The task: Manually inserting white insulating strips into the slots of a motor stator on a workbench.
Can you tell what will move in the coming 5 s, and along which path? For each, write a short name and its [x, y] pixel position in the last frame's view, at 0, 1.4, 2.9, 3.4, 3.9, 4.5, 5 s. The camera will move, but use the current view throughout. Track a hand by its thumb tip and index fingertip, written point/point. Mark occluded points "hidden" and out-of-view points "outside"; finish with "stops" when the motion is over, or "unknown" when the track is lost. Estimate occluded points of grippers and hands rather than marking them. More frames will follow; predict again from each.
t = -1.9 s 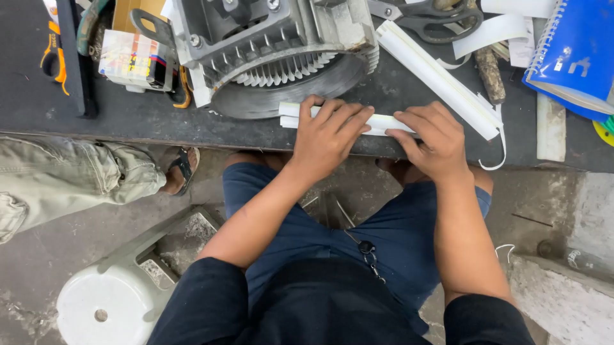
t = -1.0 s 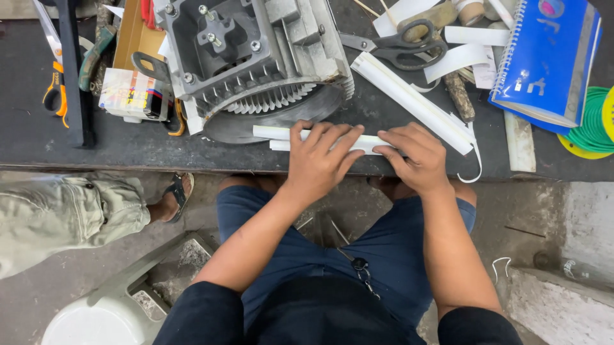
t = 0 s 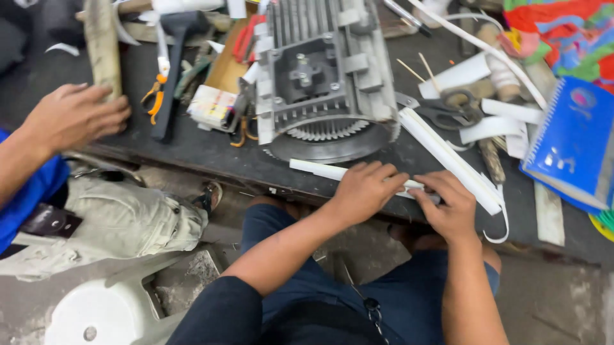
white folded insulating strip: [359, 177] [366, 176] [369, 176] [384, 183] [367, 196] [379, 184] [385, 182]
left hand: [402, 186]/[404, 177] [399, 188]/[399, 172] [402, 195]/[398, 173] [404, 221]/[399, 178] [372, 194]/[376, 190] [394, 192]/[396, 182] [394, 190]/[406, 183]

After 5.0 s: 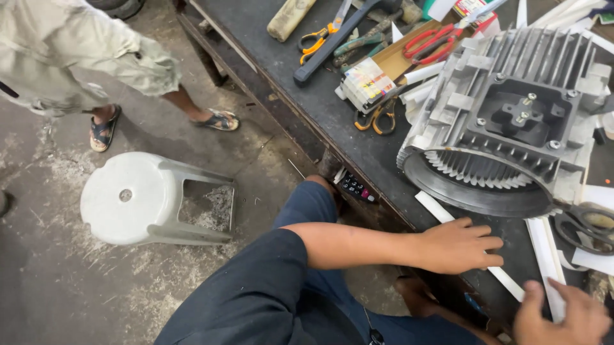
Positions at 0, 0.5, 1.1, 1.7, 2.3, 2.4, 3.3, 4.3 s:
white folded insulating strip: [472, 246] [482, 247] [485, 257] [480, 254] stops
white insulating strip: [546, 264] [551, 260] [572, 258] [564, 261] [510, 273] [510, 272] [524, 283] [519, 282]
left hand: [476, 259]/[494, 261] [494, 267]/[497, 262] [495, 277]/[503, 267] [505, 278]/[533, 249] [503, 273]/[526, 264] [501, 275]/[522, 262] [501, 259]/[515, 252] [494, 262]/[506, 254]
right hand: [535, 277]/[553, 280] [546, 272]/[566, 272] [578, 289]/[578, 292] [573, 295]/[576, 288] [551, 315]/[554, 309] [558, 314]/[561, 307] [504, 263]/[519, 256] [505, 264]/[512, 262]

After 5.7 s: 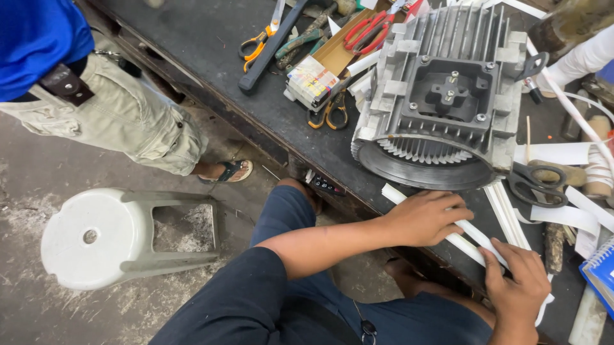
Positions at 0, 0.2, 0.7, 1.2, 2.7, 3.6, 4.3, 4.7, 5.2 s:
white insulating strip: [459, 222] [459, 226] [464, 225] [469, 235] [461, 226] [455, 221] [455, 217] [452, 216] [450, 219]
left hand: [460, 231]/[471, 217] [461, 237]/[476, 225] [456, 225]/[471, 219] [463, 232]/[475, 232] [463, 231]/[457, 227] [453, 224]/[455, 213] [448, 219]/[453, 210] [447, 218]/[453, 209] [447, 216]/[448, 213]
right hand: [485, 245]/[493, 243] [475, 238]/[486, 241] [487, 244]/[501, 239] [480, 249]/[488, 240] [494, 256]/[492, 237] [485, 241]/[491, 236] [491, 242]/[498, 236] [486, 240]/[498, 230] [486, 240]/[489, 240]

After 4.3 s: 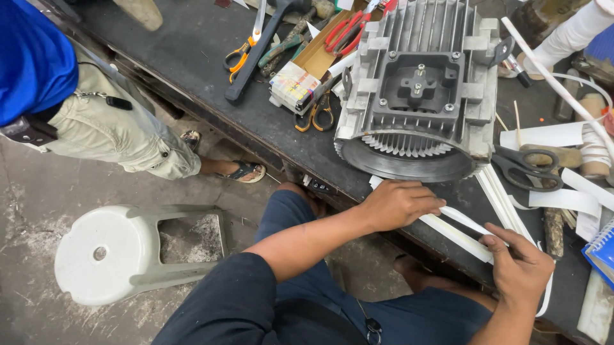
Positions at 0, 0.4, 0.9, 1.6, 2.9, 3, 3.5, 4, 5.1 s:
left hand: [439, 213]/[443, 204] [438, 212]/[443, 203] [437, 210]/[439, 207] [451, 216]/[460, 221] [453, 221]/[455, 216] [449, 217]/[450, 218] [443, 211]/[456, 211] [442, 211]/[458, 208] [450, 213]/[460, 206]
right hand: [485, 233]/[492, 226] [479, 232]/[491, 221] [479, 231]/[482, 232] [475, 232]/[478, 234] [468, 228]/[478, 223] [466, 229]/[475, 225] [484, 227]/[493, 225] [490, 229]/[510, 222] [525, 238]/[535, 236]

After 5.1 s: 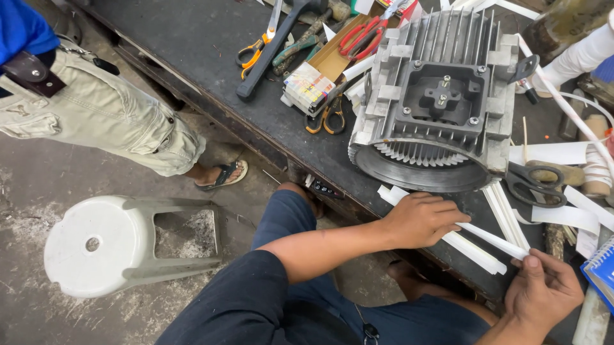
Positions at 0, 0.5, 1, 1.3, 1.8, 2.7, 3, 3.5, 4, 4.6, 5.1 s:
white insulating strip: [460, 223] [446, 228] [431, 229] [428, 248] [428, 251] [537, 220] [551, 246] [549, 245] [552, 245] [555, 268] [546, 239]
left hand: [457, 224]/[467, 218] [439, 229]/[457, 230] [437, 261]/[449, 232] [425, 240]/[442, 249] [427, 242]/[434, 247] [469, 219]/[479, 217] [473, 233]/[477, 234] [469, 228]/[468, 227] [469, 224]/[473, 226] [461, 216]/[469, 224] [468, 219]/[469, 232]
right hand: [528, 253]/[537, 252] [511, 261]/[517, 252] [486, 248]/[485, 242] [489, 249]/[488, 244] [496, 248]/[497, 244] [499, 250]/[498, 244] [501, 243]/[509, 228] [534, 240]/[518, 245] [487, 220]/[480, 220] [479, 220]/[480, 219] [484, 224]/[481, 225]

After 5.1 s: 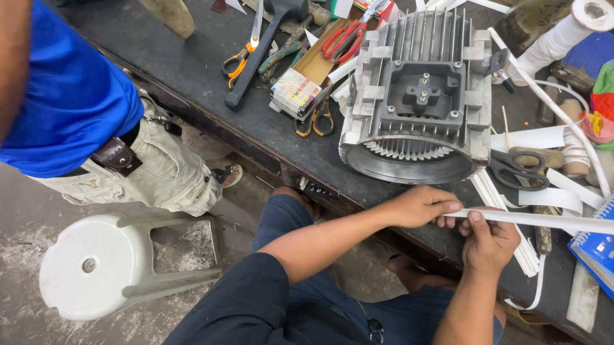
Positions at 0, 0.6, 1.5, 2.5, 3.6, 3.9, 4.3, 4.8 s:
white insulating strip: [532, 219] [530, 210] [530, 198] [522, 226] [532, 229] [539, 230] [519, 224] [486, 215]
left hand: [458, 207]/[461, 219] [455, 223]/[459, 227] [456, 213]/[466, 204] [452, 221]/[461, 208] [452, 219]/[458, 211] [478, 225]/[477, 212] [459, 212]/[465, 209] [481, 233]/[488, 200]
right hand: [474, 210]/[472, 212] [471, 216]/[470, 214] [477, 205]/[466, 202] [492, 218]/[490, 213] [498, 218]/[494, 215] [499, 223]/[496, 215] [529, 228]/[518, 219] [519, 222]/[508, 214]

